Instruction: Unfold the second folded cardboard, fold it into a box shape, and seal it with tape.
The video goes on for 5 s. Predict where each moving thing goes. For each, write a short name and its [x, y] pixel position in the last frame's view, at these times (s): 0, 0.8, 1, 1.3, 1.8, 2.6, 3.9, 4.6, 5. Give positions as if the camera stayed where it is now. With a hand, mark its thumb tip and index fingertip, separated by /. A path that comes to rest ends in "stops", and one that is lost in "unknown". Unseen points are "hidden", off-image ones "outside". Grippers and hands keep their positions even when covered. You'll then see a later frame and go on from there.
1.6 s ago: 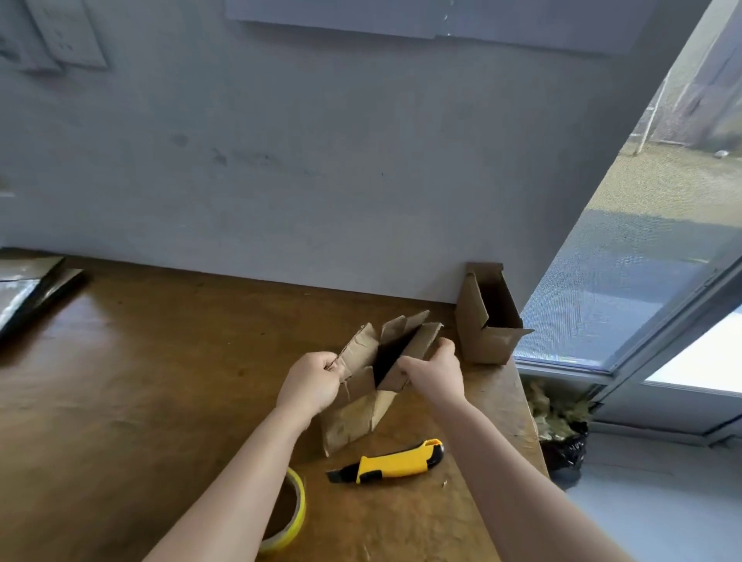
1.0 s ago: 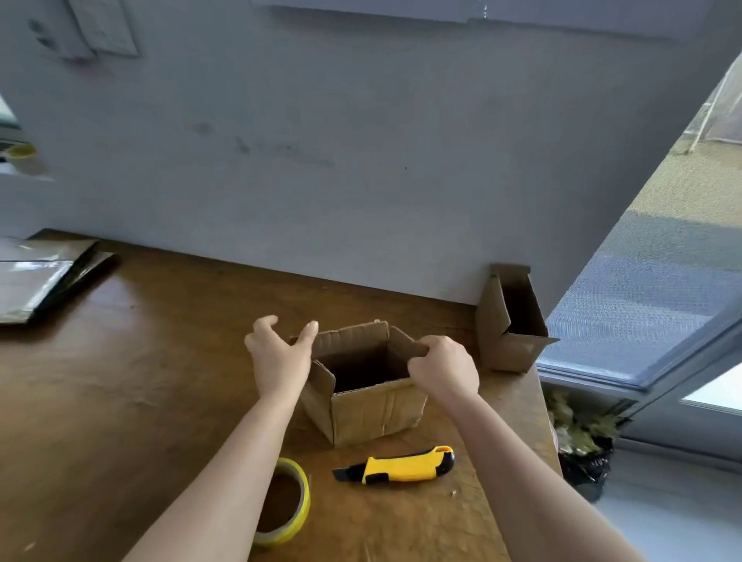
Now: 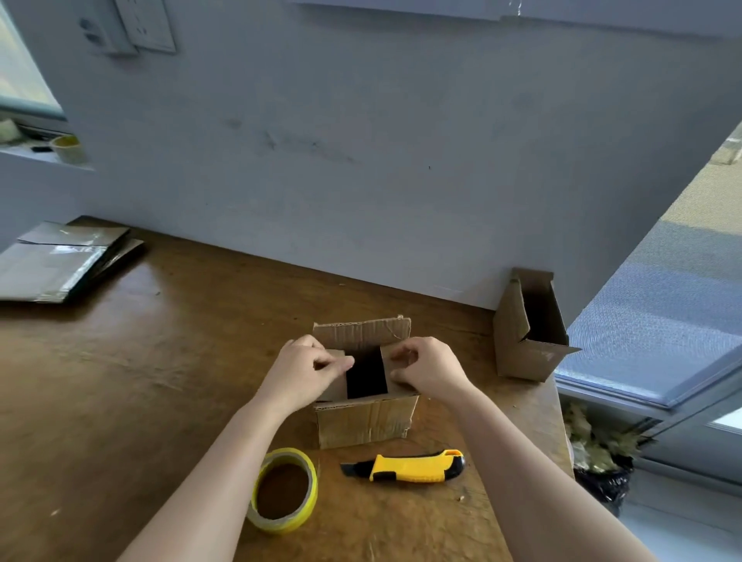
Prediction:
small brown cardboard box: [365, 385] [359, 393] [356, 394] [356, 394] [357, 395] [354, 402] [361, 419] [343, 404] [343, 404]
yellow tape roll: [283, 490] [283, 490] [283, 490] [283, 490] [283, 490] [283, 490] [366, 358] [363, 343] [362, 345]
left hand: [354, 357]/[345, 361] [338, 373]/[328, 342] [338, 375]/[329, 356] [327, 372]/[326, 350] [327, 372]/[315, 369] [282, 418]/[297, 395] [340, 346]/[340, 359] [323, 332]/[342, 345] [322, 334]/[332, 345]
right hand: [395, 369]/[389, 353] [389, 361]/[384, 315] [377, 362]/[362, 353] [367, 365]/[360, 352] [345, 396]/[357, 347] [350, 384]/[355, 345] [348, 373]/[360, 350] [363, 367]/[363, 333] [345, 355]/[359, 343]

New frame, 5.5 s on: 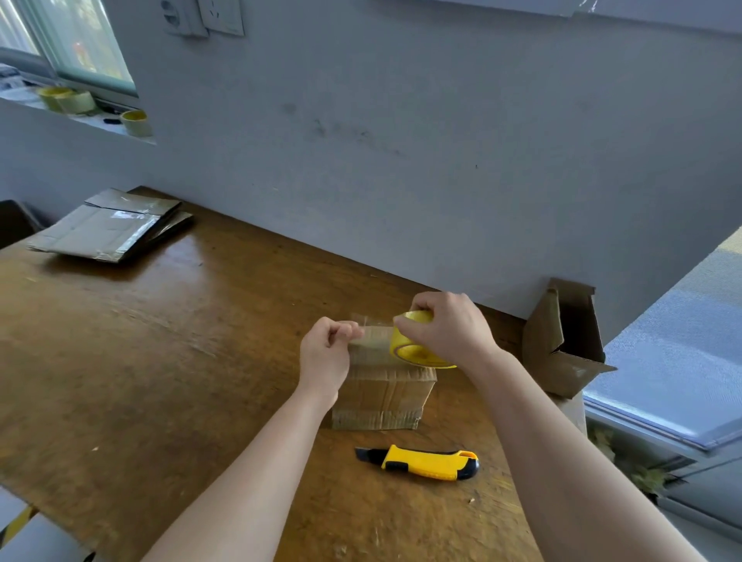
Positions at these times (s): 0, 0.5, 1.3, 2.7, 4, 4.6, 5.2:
small brown cardboard box: [379, 380] [379, 380] [379, 380] [355, 348] [375, 354] stops
yellow tape roll: [423, 342] [399, 345] [378, 347] [370, 336] [405, 333] [450, 351] [448, 367]
left hand: [348, 324]/[358, 332] [321, 337]/[327, 346] [314, 346]/[320, 356] [315, 333]/[314, 322] [335, 322]/[343, 320] [334, 322]/[339, 318] [350, 324]/[342, 318]
right hand: [393, 316]/[412, 323] [363, 316]/[378, 318] [355, 328]/[373, 338] [346, 314]/[361, 322] [382, 305]/[409, 322] [407, 321]/[447, 334] [408, 333]/[444, 351]

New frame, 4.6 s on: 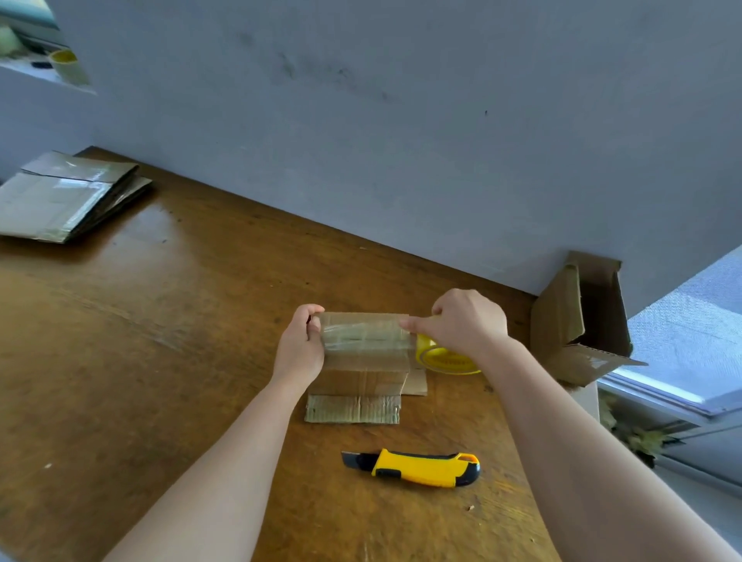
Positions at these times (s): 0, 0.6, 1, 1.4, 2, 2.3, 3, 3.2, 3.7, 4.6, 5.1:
small brown cardboard box: [364, 365] [361, 363] [365, 365] [365, 366] [313, 338] [308, 339] [306, 335] stops
yellow tape roll: [449, 351] [446, 365] [444, 371] [442, 374] [356, 389] [356, 409] [345, 400] [339, 400] [340, 401] [309, 402] [307, 409]
yellow and black utility knife: [417, 468] [417, 468] [417, 468] [417, 468] [417, 468] [417, 468] [417, 468] [417, 468] [417, 468] [384, 394] [374, 380]
left hand: [313, 313]/[320, 306] [332, 315]/[323, 307] [354, 323]/[343, 302] [373, 357]/[351, 311] [325, 323]/[321, 294] [321, 327]/[318, 293] [333, 354]/[322, 290] [329, 350]/[324, 301] [323, 366]/[321, 367] [306, 367]/[302, 363] [305, 370]/[300, 368]
right hand: [398, 314]/[446, 330] [400, 325]/[442, 345] [400, 326]/[438, 351] [399, 326]/[439, 351] [346, 372]/[342, 375] [334, 381]/[338, 393] [323, 401]/[335, 396] [319, 408]/[331, 388] [315, 422]/[324, 398] [377, 402]/[378, 394] [329, 361]/[354, 365]

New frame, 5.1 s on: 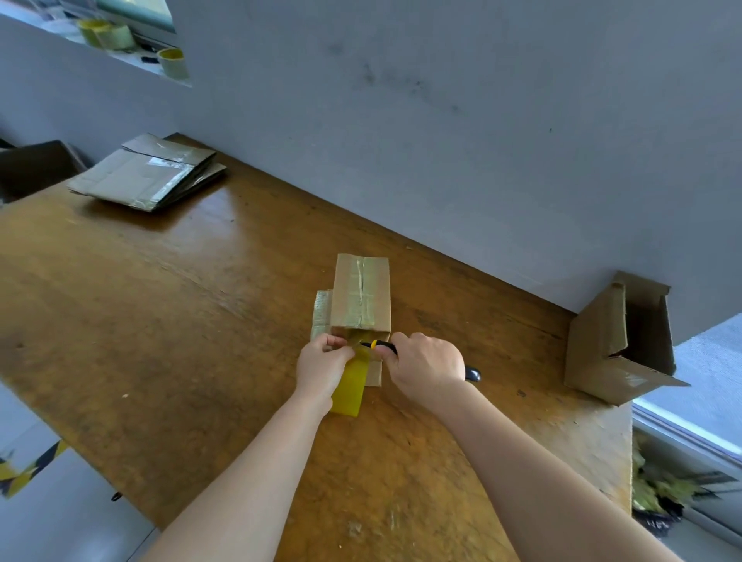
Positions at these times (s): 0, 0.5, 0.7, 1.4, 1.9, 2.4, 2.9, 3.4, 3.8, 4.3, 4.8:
small brown cardboard box: [359, 311] [359, 311] [359, 311] [359, 311] [362, 310] [363, 308] [363, 308] [370, 291] [416, 304] [403, 316] [486, 310]
yellow tape roll: [350, 381] [346, 388] [345, 387] [329, 393] [325, 404] [327, 414] stops
yellow and black utility knife: [420, 359] [433, 363] [431, 389] [431, 408] stops
left hand: [355, 345]/[350, 342] [354, 347]/[352, 348] [354, 350]/[352, 350] [362, 387]/[363, 378] [371, 403]/[368, 399] [355, 330]/[349, 285] [352, 336]/[351, 286] [356, 315]/[332, 275] [372, 312]/[360, 283] [373, 312]/[371, 298] [456, 296]/[453, 278]
right hand: [380, 337]/[399, 347] [400, 356]/[417, 364] [391, 376]/[415, 384] [370, 343]/[401, 298] [372, 334]/[384, 298] [364, 333]/[379, 312] [378, 344]/[381, 307] [408, 305]/[411, 322] [412, 302]/[419, 287] [432, 312]/[443, 292] [537, 324]/[541, 315]

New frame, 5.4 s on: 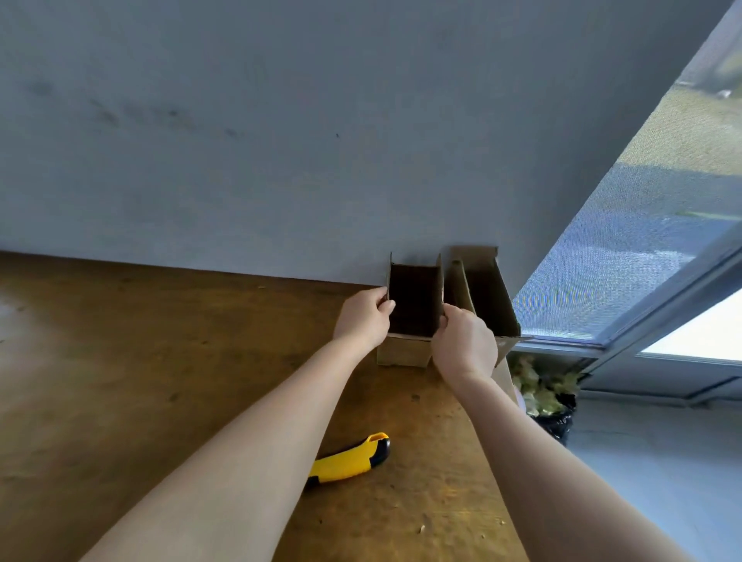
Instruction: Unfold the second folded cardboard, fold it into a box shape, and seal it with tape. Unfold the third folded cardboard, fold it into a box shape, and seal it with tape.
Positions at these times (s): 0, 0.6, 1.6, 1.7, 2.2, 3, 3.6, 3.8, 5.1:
larger brown cardboard box: outside outside outside outside outside outside outside outside [21, 461]
left hand: [391, 299]/[385, 282] [315, 330]/[306, 301] outside outside outside outside outside outside outside
right hand: [451, 318]/[440, 321] [418, 331]/[429, 298] outside outside outside outside outside outside outside/[112, 537]

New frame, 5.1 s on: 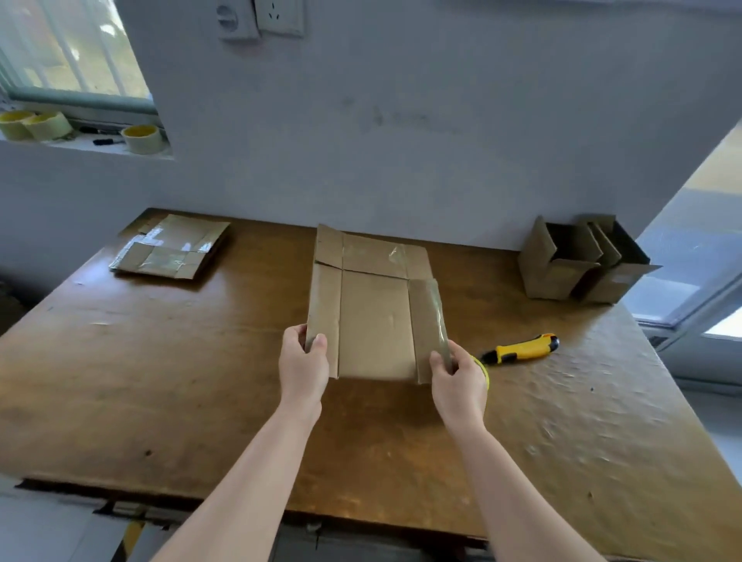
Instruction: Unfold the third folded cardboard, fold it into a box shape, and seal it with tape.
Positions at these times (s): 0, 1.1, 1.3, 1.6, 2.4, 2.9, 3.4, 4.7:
larger brown cardboard box: [374, 307] [499, 271] [496, 284] [489, 287] [481, 285] [475, 285] [470, 293] [479, 300]
yellow tape roll: [479, 374] [479, 374] [479, 374] [479, 374] [479, 374] [479, 374] [479, 374] [500, 265]
left hand: [316, 333]/[311, 324] [490, 268]/[486, 257] [496, 272]/[492, 267] [476, 272]/[465, 270] [506, 278]/[463, 272] [452, 275]/[437, 220] [451, 275]/[444, 257] [466, 255]/[469, 250]
right hand: [437, 351]/[451, 339] [507, 230]/[526, 229] [509, 251]/[519, 246] [517, 259]/[533, 251] [507, 275]/[504, 261] [508, 273]/[517, 231] [503, 266]/[488, 250] [505, 280]/[488, 252]

